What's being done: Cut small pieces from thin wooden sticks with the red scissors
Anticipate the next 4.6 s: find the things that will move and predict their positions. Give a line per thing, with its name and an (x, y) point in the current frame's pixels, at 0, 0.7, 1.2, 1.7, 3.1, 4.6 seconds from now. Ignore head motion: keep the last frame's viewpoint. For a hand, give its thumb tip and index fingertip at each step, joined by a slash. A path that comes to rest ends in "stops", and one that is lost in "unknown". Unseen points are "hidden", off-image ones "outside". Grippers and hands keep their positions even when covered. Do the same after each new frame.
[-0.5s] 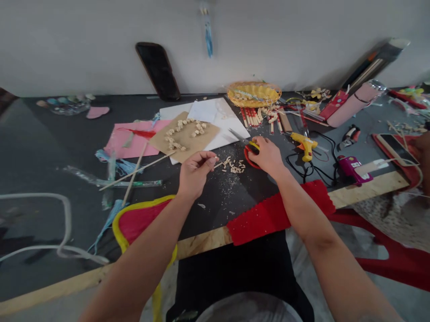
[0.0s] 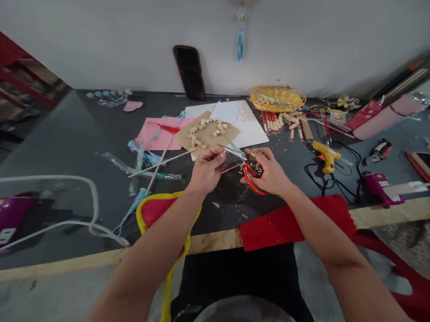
red and yellow-handled scissors: (247, 165) (246, 168) (248, 167) (247, 165) (265, 148) (249, 166)
thin wooden stick: (230, 168) (230, 168) (230, 168) (230, 168) (234, 167) (227, 158)
left hand: (228, 155)/(222, 153) (231, 159)/(221, 154) (231, 159)/(219, 156) (227, 157)/(218, 153) (230, 166)/(231, 165) (232, 155)/(229, 169)
right hand: (241, 182)/(245, 150) (243, 182)/(242, 158) (246, 178)/(245, 159) (245, 176)/(243, 154) (259, 156)/(262, 141) (244, 182)/(241, 156)

